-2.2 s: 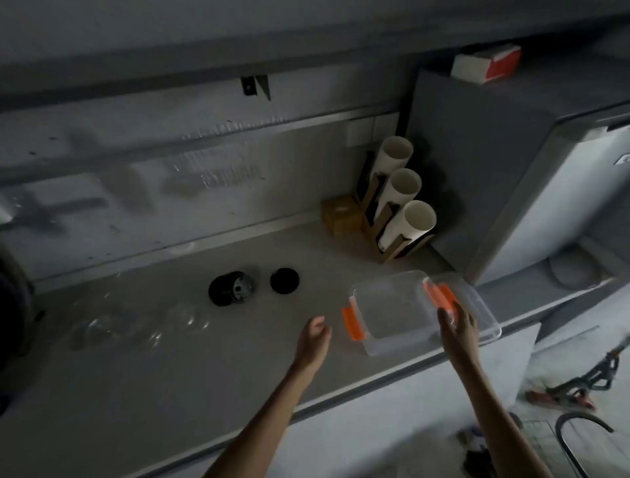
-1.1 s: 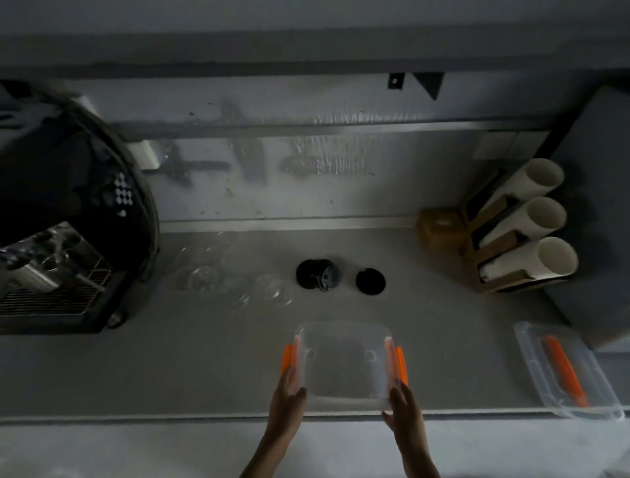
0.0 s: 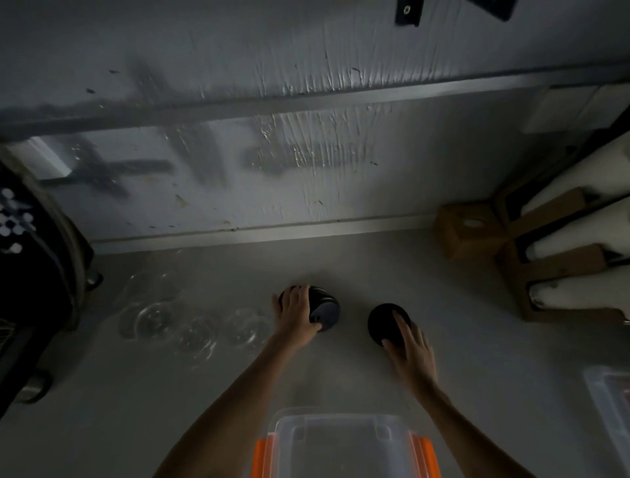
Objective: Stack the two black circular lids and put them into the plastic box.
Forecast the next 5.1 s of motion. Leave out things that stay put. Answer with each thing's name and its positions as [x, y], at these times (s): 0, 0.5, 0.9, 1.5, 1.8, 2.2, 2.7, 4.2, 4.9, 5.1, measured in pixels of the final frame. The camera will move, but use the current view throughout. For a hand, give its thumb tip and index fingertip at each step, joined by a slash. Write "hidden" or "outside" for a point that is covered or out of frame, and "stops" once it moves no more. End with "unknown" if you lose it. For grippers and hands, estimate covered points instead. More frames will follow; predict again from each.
transparent plastic box with orange latches: [343, 448] [343, 448] [343, 448] [343, 448] [343, 448] [343, 448] [343, 448] [343, 448] [355, 456] [354, 463]
black circular lid: [320, 309] [317, 304] [350, 338] [351, 353] [388, 356] [342, 368] [350, 418] [325, 455] [320, 457] [324, 464]
black circular lid: [389, 324] [388, 327] [389, 327] [420, 322] [401, 332] [346, 360] [350, 414] [325, 454] [320, 458] [324, 463]
left hand: [321, 325]/[306, 288] [318, 316]/[310, 291] [355, 341]/[348, 318] [347, 348]/[348, 340] [386, 337]/[385, 331] [308, 336]/[344, 343] [339, 406]/[354, 398] outside outside/[273, 454] outside/[264, 458]
right hand: [384, 344]/[396, 316] [392, 345]/[398, 318] [393, 344]/[400, 318] [437, 341]/[438, 295] [425, 345]/[413, 311] [387, 423]/[340, 378] [374, 465]/[336, 429] [337, 477]/[347, 461] outside/[333, 469] [305, 472]/[337, 440]

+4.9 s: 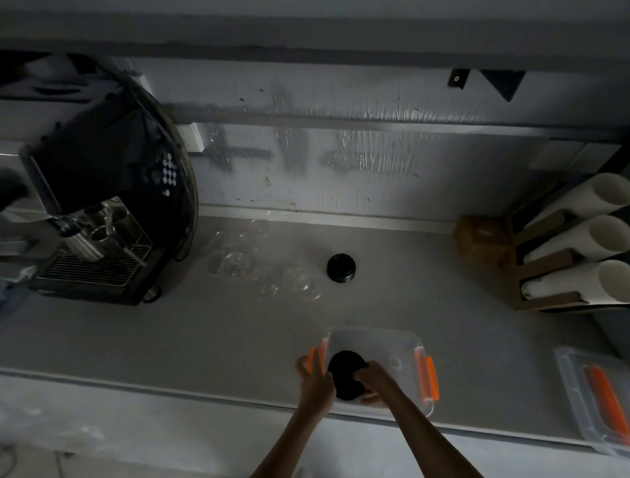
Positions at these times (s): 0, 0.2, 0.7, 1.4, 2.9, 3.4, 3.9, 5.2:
black circular lid: [341, 268] [341, 268] [341, 268] [343, 268] [369, 338] [369, 351] [348, 375] [349, 374]
left hand: [332, 366]/[328, 344] [337, 358]/[322, 345] [328, 358]/[308, 334] [343, 266]/[338, 258] [365, 325]/[369, 325] [331, 343]/[320, 328] [332, 386]/[326, 342] [338, 381]/[335, 349]
right hand: [354, 375]/[361, 372] [345, 364]/[365, 356] [346, 367]/[360, 354] [346, 264]/[347, 268] [377, 335]/[378, 329] [375, 353]/[379, 342] [352, 373]/[360, 370] [352, 362]/[365, 356]

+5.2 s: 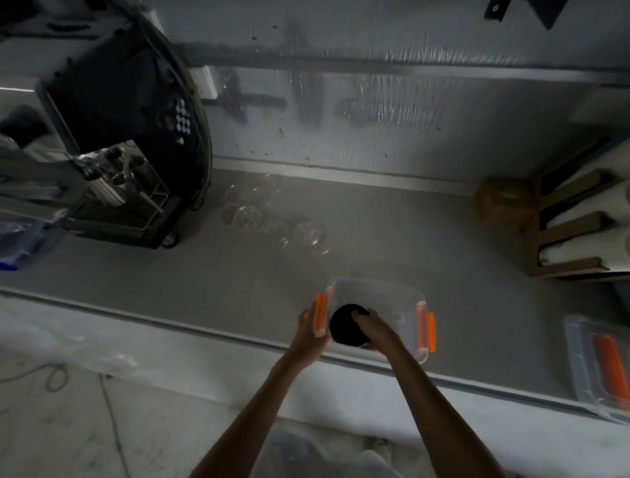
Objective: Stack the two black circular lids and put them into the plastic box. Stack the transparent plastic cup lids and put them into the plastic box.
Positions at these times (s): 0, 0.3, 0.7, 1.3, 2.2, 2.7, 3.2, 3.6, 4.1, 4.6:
transparent plastic cup lid: [310, 236] [310, 236] [310, 236] [314, 237] [290, 237] [268, 247] [281, 244] [287, 267] [283, 258] [257, 276]
transparent plastic cup lid: [279, 234] [279, 234] [279, 234] hidden hidden [268, 251] [285, 248] [291, 271] [288, 262] [263, 280]
transparent plastic cup lid: [249, 217] [249, 217] [249, 217] [249, 217] [249, 217] [249, 217] [249, 217] [249, 220] [249, 247] [234, 282]
left hand: [337, 327]/[336, 298] [317, 319]/[310, 292] [265, 263]/[262, 248] [286, 257]/[288, 243] [282, 249]/[275, 228] [277, 255]/[270, 229] [263, 229]/[268, 204] [253, 236]/[256, 220] [257, 261]/[254, 227] [237, 270]/[247, 278]
right hand: [353, 312]/[367, 309] [364, 307]/[380, 306] [321, 238]/[321, 246] [307, 234]/[327, 235] [292, 230]/[288, 228] [272, 238]/[268, 241] [278, 242]/[284, 242] [282, 265]/[293, 266] [279, 255]/[294, 251] [257, 278]/[270, 266]

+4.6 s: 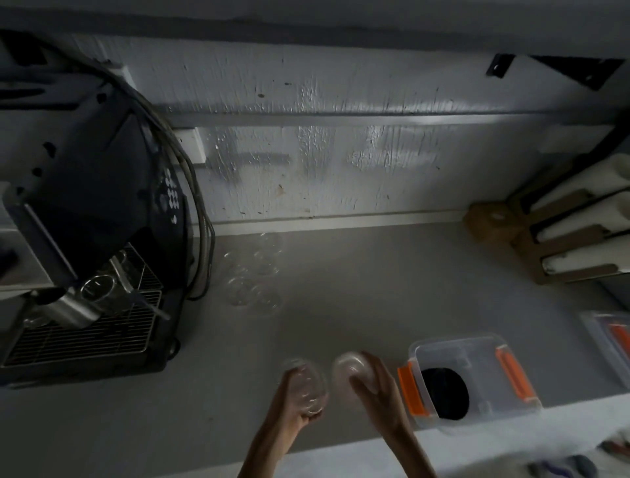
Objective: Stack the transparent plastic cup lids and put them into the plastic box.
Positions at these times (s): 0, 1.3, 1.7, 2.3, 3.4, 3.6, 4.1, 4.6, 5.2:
transparent plastic cup lid: [353, 376] [357, 401] [341, 413] [337, 426] [487, 372] [494, 383] [485, 378] [475, 381] [472, 380]
transparent plastic cup lid: [353, 376] [354, 404] [340, 416] [335, 427] [492, 373] [499, 383] [489, 378] [477, 381] [473, 380]
transparent plastic cup lid: [306, 386] [334, 403] [332, 413] [330, 425] [485, 372] [491, 383] [483, 378] [474, 380] [471, 379]
left hand: [309, 370]/[318, 375] [341, 418]/[334, 389] [345, 414]/[322, 387] [325, 433]/[320, 407] [493, 373]/[469, 355] [500, 379]/[480, 365] [488, 372]/[467, 356] [464, 356]/[465, 355] [478, 369]/[464, 366]
right hand: [352, 378]/[356, 356] [350, 416]/[353, 387] [340, 428]/[339, 393] [338, 433]/[340, 406] [604, 433]/[610, 394] [610, 459]/[600, 419] [582, 416]/[568, 399] [480, 400]/[474, 352] [472, 407]/[464, 349]

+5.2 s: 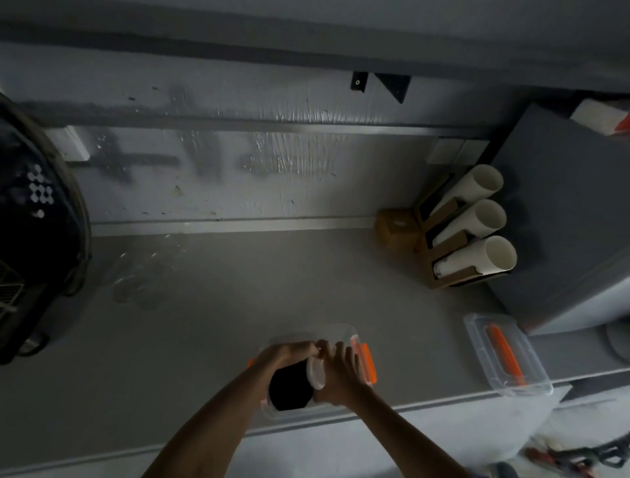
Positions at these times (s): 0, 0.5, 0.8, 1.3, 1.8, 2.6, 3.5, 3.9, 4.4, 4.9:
transparent plastic box with orange latches: [313, 373] [313, 373] [313, 373] [313, 373] [313, 373] [308, 359] [340, 359] stops
transparent plastic cup lid: [317, 373] [329, 380] [325, 382] [320, 388] [328, 389] [326, 368] stops
transparent plastic cup lid: [317, 373] [329, 380] [325, 382] [320, 388] [328, 389] [326, 368] stops
transparent plastic cup lid: [317, 373] [329, 380] [325, 382] [320, 388] [328, 389] [326, 368] stops
transparent plastic cup lid: [174, 244] [174, 244] [174, 244] [174, 244] [174, 244] [174, 244] [174, 244] [172, 244] [178, 269] [151, 262]
left hand: [321, 362]/[318, 361] [304, 411]/[313, 366] [307, 389]/[309, 364] [287, 392]/[303, 363] [287, 390]/[301, 355] [276, 353]/[272, 344] [144, 290]/[139, 284] [159, 294]/[148, 284] [150, 289]/[140, 273] [139, 292]/[135, 274]
right hand: [313, 399]/[321, 344] [329, 394]/[332, 346] [330, 397]/[328, 349] [316, 410]/[317, 357] [324, 403]/[322, 350] [357, 369]/[356, 343] [173, 258]/[175, 261] [155, 249]/[177, 234] [162, 262]/[172, 250] [137, 245]/[142, 247]

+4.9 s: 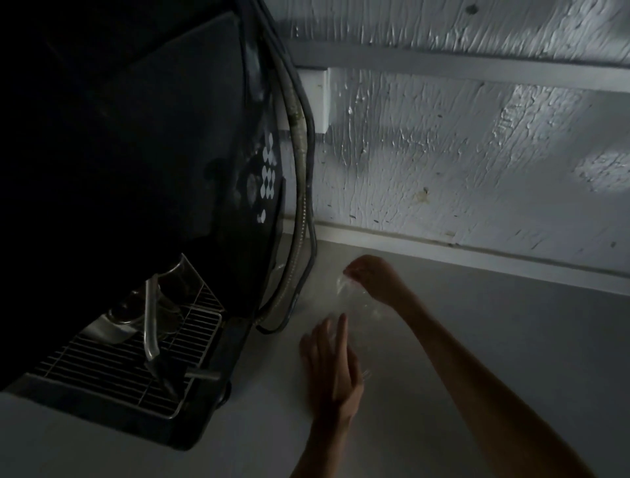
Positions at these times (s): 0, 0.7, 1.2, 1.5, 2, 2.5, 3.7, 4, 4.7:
transparent plastic cup lid: [360, 300] [361, 365] [357, 449] outside outside outside outside outside outside
transparent plastic cup lid: [341, 345] [357, 365] [355, 449] outside outside outside outside outside outside
transparent plastic cup lid: [326, 287] [327, 294] [303, 300] [319, 342] [336, 396] outside outside outside outside
left hand: [349, 352]/[344, 318] [352, 360]/[353, 341] [379, 477]/[353, 392] outside outside outside outside outside outside
right hand: [347, 271]/[349, 271] [338, 272]/[336, 282] [296, 298]/[295, 297] [329, 346]/[325, 319] [314, 409]/[325, 361] outside outside outside unknown

